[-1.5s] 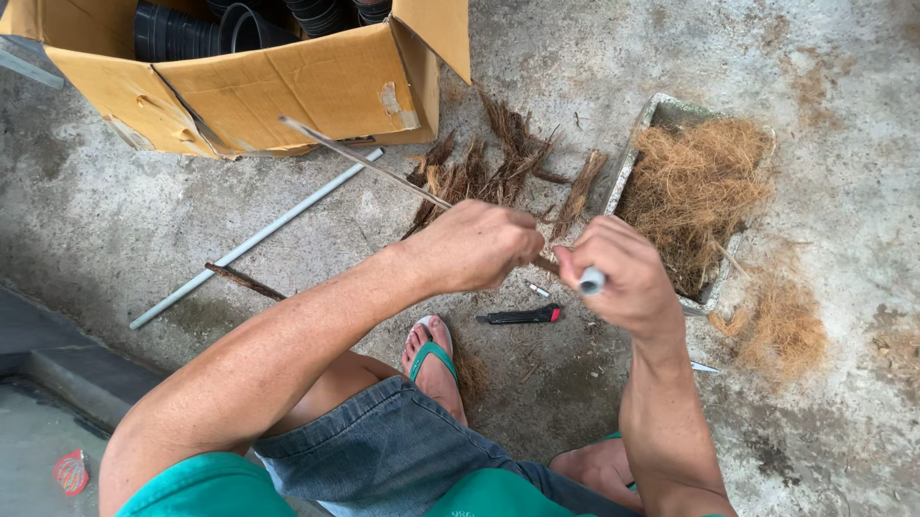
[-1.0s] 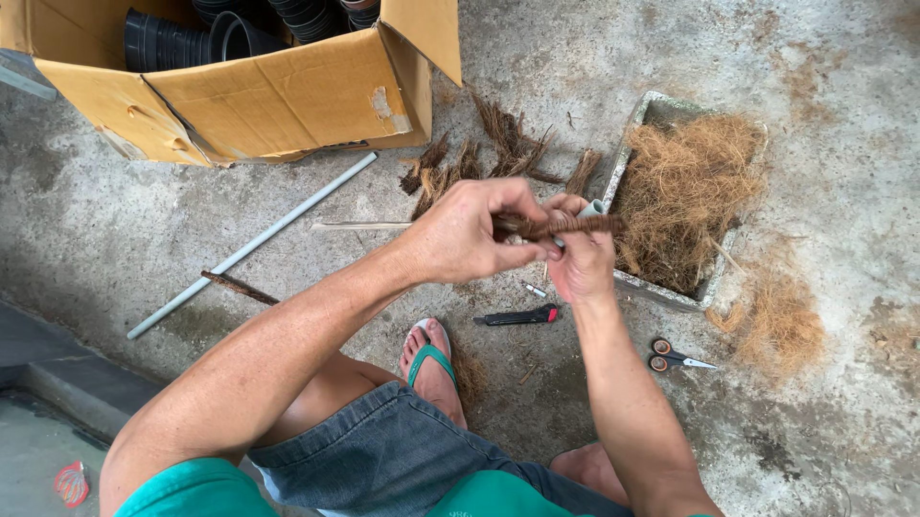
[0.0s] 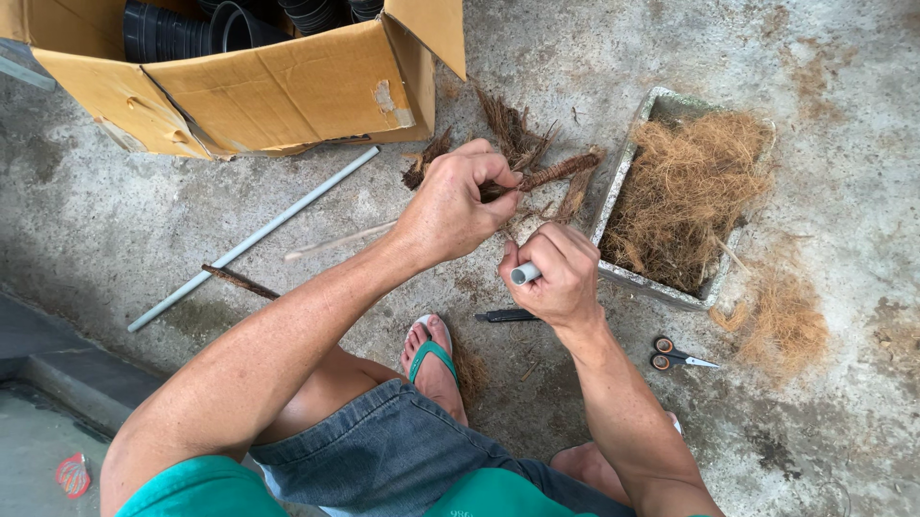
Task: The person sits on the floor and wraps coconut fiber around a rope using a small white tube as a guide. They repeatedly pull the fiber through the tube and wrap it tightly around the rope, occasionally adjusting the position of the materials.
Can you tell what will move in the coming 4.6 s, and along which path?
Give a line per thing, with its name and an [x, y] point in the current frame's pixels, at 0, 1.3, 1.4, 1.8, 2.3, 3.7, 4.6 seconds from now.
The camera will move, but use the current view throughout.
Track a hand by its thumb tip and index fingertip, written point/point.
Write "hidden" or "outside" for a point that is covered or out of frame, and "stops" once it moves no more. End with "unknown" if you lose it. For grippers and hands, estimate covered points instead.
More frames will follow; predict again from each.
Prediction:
thin stick wrapped with brown coconut fiber: [492, 191] [500, 204] [495, 198] [485, 192] [500, 258] [493, 190] [496, 190]
short pale gray plastic tube: [526, 273] [573, 229] [565, 237] [501, 277] [608, 231] [555, 260] [558, 260]
left hand: [516, 197]/[509, 189] [522, 212]/[518, 205] [519, 203]/[512, 195] [501, 199]/[499, 200] [529, 288]/[527, 275] [526, 201]/[522, 169] [531, 203]/[524, 175]
right hand: [510, 245]/[532, 266] [550, 230]/[544, 237] [537, 233]/[535, 245] [490, 272]/[515, 270] [567, 261]/[592, 254] [527, 235]/[551, 259] [529, 233]/[553, 256]

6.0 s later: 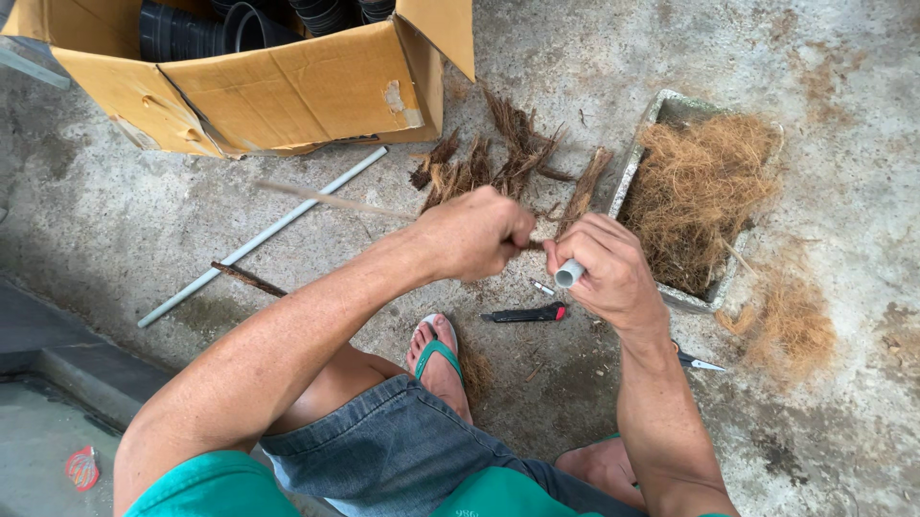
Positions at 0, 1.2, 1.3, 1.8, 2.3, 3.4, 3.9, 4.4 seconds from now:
thin stick wrapped with brown coconut fiber: [453, 225] [494, 207] [461, 230] [526, 251] [525, 174] [553, 202] [703, 88] [710, 149]
short pale gray plastic tube: [569, 273] [524, 287] [548, 289] [626, 216] [581, 254] [627, 232] hidden hidden
left hand: [504, 249]/[512, 256] [524, 217]/[515, 211] [515, 247]/[519, 250] [553, 276]/[545, 268] [534, 185]/[529, 160] [575, 212]/[577, 187] [442, 169]/[439, 162] [427, 192]/[417, 195]
right hand: [537, 248]/[562, 261] [526, 275]/[536, 272] [548, 274]/[553, 280] [582, 232]/[606, 239] [546, 231]/[566, 253] [594, 201]/[575, 208] [726, 89]/[724, 103] [733, 122]/[729, 131]

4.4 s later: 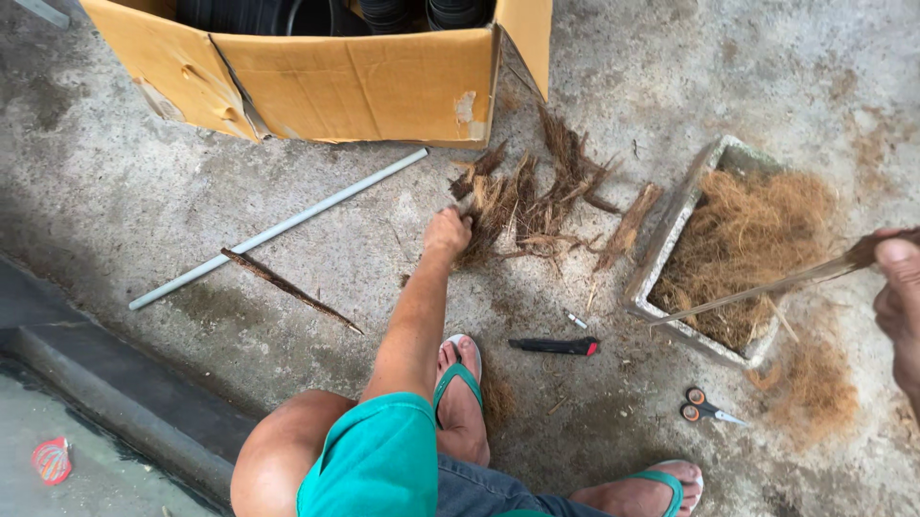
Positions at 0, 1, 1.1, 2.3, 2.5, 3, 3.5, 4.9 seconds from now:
thin stick wrapped with brown coconut fiber: [841, 266] [776, 279] [772, 281] [796, 282] [817, 284] [815, 286] [847, 297] [877, 291]
short pale gray plastic tube: hidden [866, 299] [860, 299] [851, 293] [878, 297] [876, 307] outside outside
flat strip of brown coconut husk fiber: [471, 205] [501, 197] [517, 191] [769, 241] [786, 247] [786, 248] [756, 251] [721, 234]
left hand: [468, 216]/[455, 216] [496, 207]/[487, 199] [509, 204]/[504, 192] [752, 285]/[752, 257] [766, 298]/[773, 275] [771, 272]/[775, 275] [735, 225]/[736, 225] [721, 222]/[743, 215]
right hand: [879, 247]/[865, 252] [793, 274]/[809, 270] [785, 276]/[796, 276] [803, 281]/[792, 284] [827, 278]/[824, 274] [822, 291]/[806, 302] [868, 296]/[850, 321] [895, 293]/[876, 289]

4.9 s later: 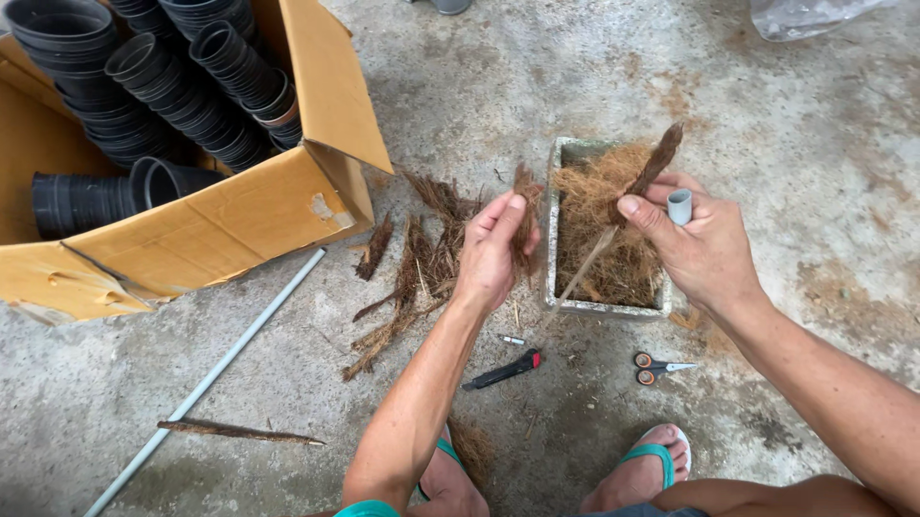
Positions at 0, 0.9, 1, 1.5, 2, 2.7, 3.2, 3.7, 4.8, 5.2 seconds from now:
thin stick wrapped with brown coconut fiber: [622, 210] [650, 203] [648, 204] [648, 211] [653, 214] [658, 223] [656, 228] [640, 228] [631, 235] [630, 235]
short pale gray plastic tube: [678, 205] [724, 206] [723, 207] [728, 211] [731, 214] [737, 220] [732, 221] [703, 229] [703, 236] [704, 237]
flat strip of brown coconut husk fiber: [526, 213] [607, 234] [607, 234] [552, 231] [551, 207] [545, 194] [575, 199] [617, 226] [606, 258] [604, 258]
left hand: [519, 204]/[535, 191] [600, 238]/[594, 228] [598, 237]/[593, 226] [543, 201]/[554, 184] [538, 216]/[517, 164] [559, 222]/[532, 181] [570, 223]/[582, 210] [602, 245]/[609, 208] [628, 265]/[624, 230] [625, 265]/[613, 217]
right hand: [627, 207]/[626, 207] [667, 199]/[652, 197] [666, 200]/[649, 197] [671, 204]/[655, 200] [671, 204]/[659, 204] [680, 209]/[677, 232] [678, 215]/[673, 230] [654, 225]/[653, 231] [652, 230]/[650, 238] [650, 230]/[646, 236]

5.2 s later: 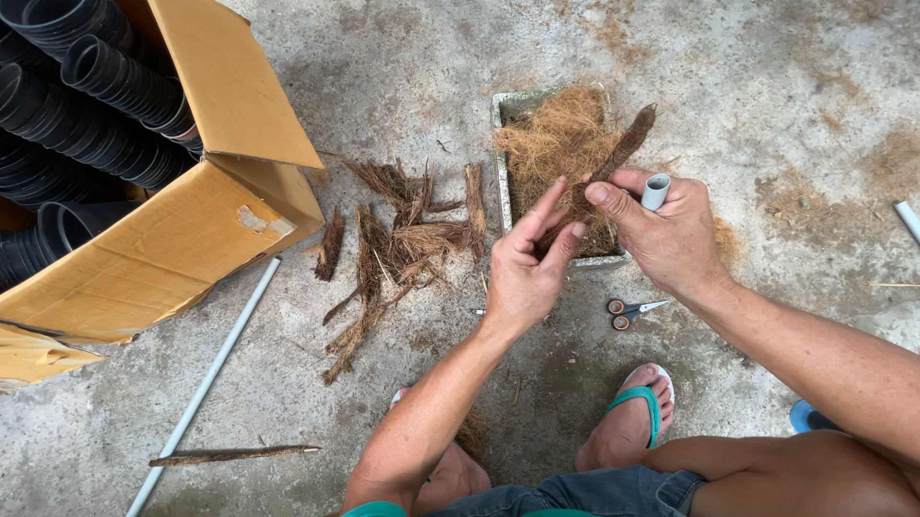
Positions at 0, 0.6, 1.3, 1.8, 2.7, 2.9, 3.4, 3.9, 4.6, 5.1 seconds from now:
thin stick wrapped with brown coconut fiber: [579, 201] [545, 199] [567, 205] [573, 203] [556, 209] [560, 212] [565, 210] [566, 213] [552, 219] [562, 217]
short pale gray plastic tube: [655, 191] [648, 201] [632, 221] [636, 230] [654, 228] [641, 234] [640, 237] [635, 241] [622, 247] [624, 244]
flat strip of brown coconut husk fiber: [556, 230] [541, 209] [557, 220] [563, 216] [553, 216] [557, 219] [561, 220] [561, 220] [549, 226] [557, 228]
left hand: [579, 234]/[559, 183] [545, 221]/[533, 180] [564, 233]/[545, 204] [565, 230]/[556, 181] [538, 219]/[548, 179] [539, 219]/[553, 180] [551, 222]/[563, 182] [556, 226]/[567, 185] [540, 213]/[554, 182] [550, 216]/[562, 185]
right hand: [598, 193]/[597, 198] [597, 189]/[584, 178] [578, 230]/[587, 210] [583, 226]/[586, 211] [597, 230]/[590, 209] [587, 236]/[588, 214] [580, 238]/[579, 219] [579, 234]/[581, 219] [580, 253]/[566, 214] [575, 240]/[573, 223]

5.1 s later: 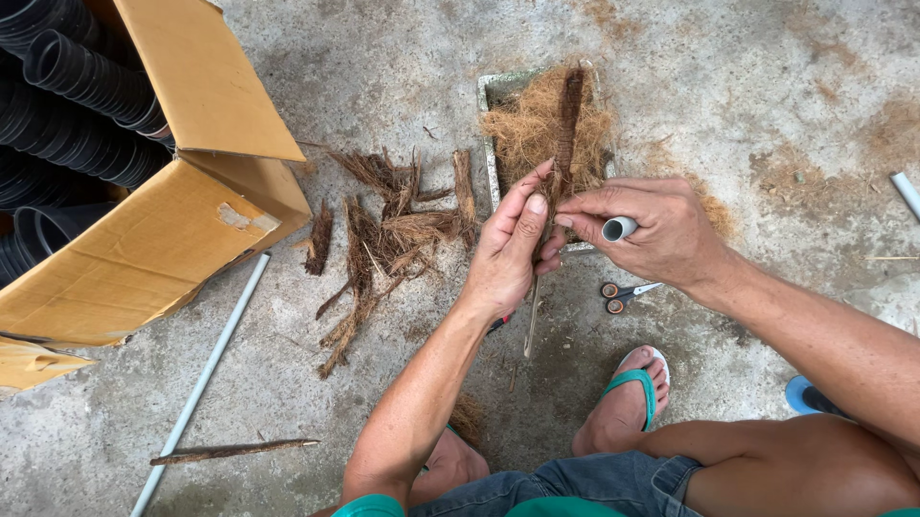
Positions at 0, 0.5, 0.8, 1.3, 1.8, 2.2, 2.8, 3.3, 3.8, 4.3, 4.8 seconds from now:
thin stick wrapped with brown coconut fiber: [553, 201] [556, 206] [556, 206] [565, 210] [568, 205] [538, 203] [538, 211] [545, 207] [564, 200] [569, 190] [566, 191]
short pale gray plastic tube: [618, 228] [613, 227] [618, 219] [632, 184] [632, 174] [622, 213] [581, 257] [619, 219] [629, 224] [615, 256] [605, 260]
flat strip of brown coconut husk fiber: [549, 213] [553, 224] [554, 224] [560, 216] [559, 214] [536, 194] [539, 189] [546, 193] hidden hidden hidden
left hand: [541, 201]/[554, 167] [547, 209]/[549, 175] [551, 215]/[556, 185] [554, 224]/[564, 195] [560, 226]/[565, 187] [530, 208]/[534, 177] [529, 201]/[534, 169] [541, 207]/[546, 172] [557, 223]/[562, 178] [566, 216]/[564, 170] [549, 207]/[559, 173]
right hand: [567, 225]/[565, 207] [562, 224]/[562, 218] [566, 227]/[569, 222] [573, 224]/[588, 217] [576, 211]/[591, 205] [578, 226]/[576, 213] [576, 262]/[572, 245] [574, 221]/[579, 198] [578, 222]/[576, 168] [572, 224]/[571, 204] [573, 234]/[554, 202]

